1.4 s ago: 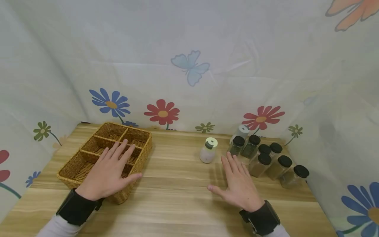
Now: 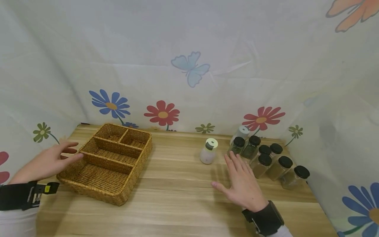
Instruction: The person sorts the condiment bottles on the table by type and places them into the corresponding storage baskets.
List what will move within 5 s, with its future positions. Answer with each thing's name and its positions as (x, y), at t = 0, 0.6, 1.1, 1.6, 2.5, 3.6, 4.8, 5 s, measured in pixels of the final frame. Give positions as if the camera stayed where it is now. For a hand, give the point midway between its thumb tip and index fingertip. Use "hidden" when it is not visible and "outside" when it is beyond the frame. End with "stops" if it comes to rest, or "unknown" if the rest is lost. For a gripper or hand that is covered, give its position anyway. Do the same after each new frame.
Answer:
wicker basket with compartments: (109, 165) (108, 164) (108, 164) (116, 167) (142, 174) (162, 187) (165, 190) (165, 190)
left hand: (88, 147) (86, 153) (85, 154) (93, 160) (115, 174) (133, 192) (137, 196) (137, 195)

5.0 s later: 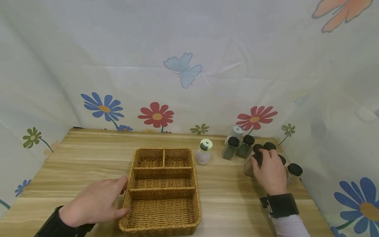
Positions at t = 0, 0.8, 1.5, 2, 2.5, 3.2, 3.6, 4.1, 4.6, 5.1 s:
black-lidded jar of green herbs: (231, 148) (231, 148) (231, 148) (231, 148) (229, 147) (228, 147) (229, 145) (229, 143) (220, 146) (202, 155)
left hand: (134, 198) (135, 198) (136, 196) (138, 180) (139, 178) (139, 178) (140, 177) (144, 173) (163, 166) (174, 165)
right hand: (257, 153) (261, 152) (241, 140) (234, 140) (234, 138) (233, 138) (233, 136) (233, 134) (225, 136) (206, 145)

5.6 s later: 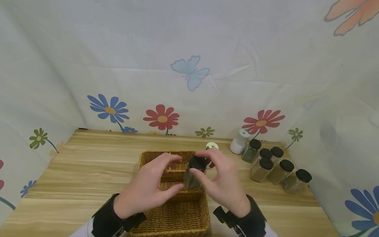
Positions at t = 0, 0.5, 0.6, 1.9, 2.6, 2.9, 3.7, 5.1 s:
wicker basket with compartments: (171, 199) (171, 199) (171, 199) (171, 199) (171, 194) (170, 194) (181, 200) (181, 201)
black-lidded jar of green herbs: (194, 172) (189, 176) (189, 177) (191, 175) (198, 167) (200, 165) (194, 162) (160, 165)
left hand: (187, 171) (190, 175) (190, 176) (173, 170) (146, 173) (145, 173) (155, 180) (156, 177)
right hand: (196, 162) (188, 168) (188, 168) (192, 165) (200, 158) (202, 155) (196, 153) (161, 160)

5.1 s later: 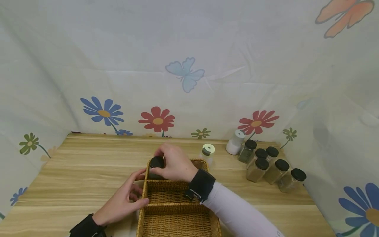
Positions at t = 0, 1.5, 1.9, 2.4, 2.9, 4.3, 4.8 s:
right hand: (158, 163) (161, 162) (180, 156) (208, 148) (234, 144) (247, 143) (246, 144)

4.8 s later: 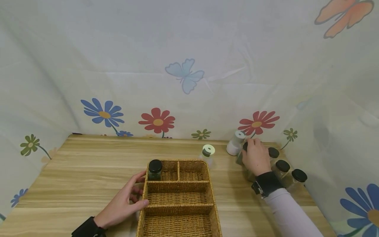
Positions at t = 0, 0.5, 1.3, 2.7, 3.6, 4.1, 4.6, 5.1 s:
black-lidded jar of green herbs: (242, 155) (239, 156) (232, 150) (181, 158) (171, 166) (171, 167) stops
right hand: (246, 144) (242, 145) (235, 140) (180, 149) (170, 155) (169, 159) (169, 164) (169, 165)

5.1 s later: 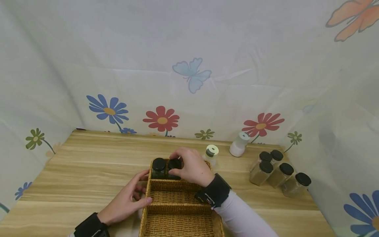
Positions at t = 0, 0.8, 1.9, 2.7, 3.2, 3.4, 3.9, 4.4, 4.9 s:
right hand: (173, 164) (173, 165) (179, 163) (222, 153) (246, 151) (252, 151) (260, 151) (259, 152) (255, 154)

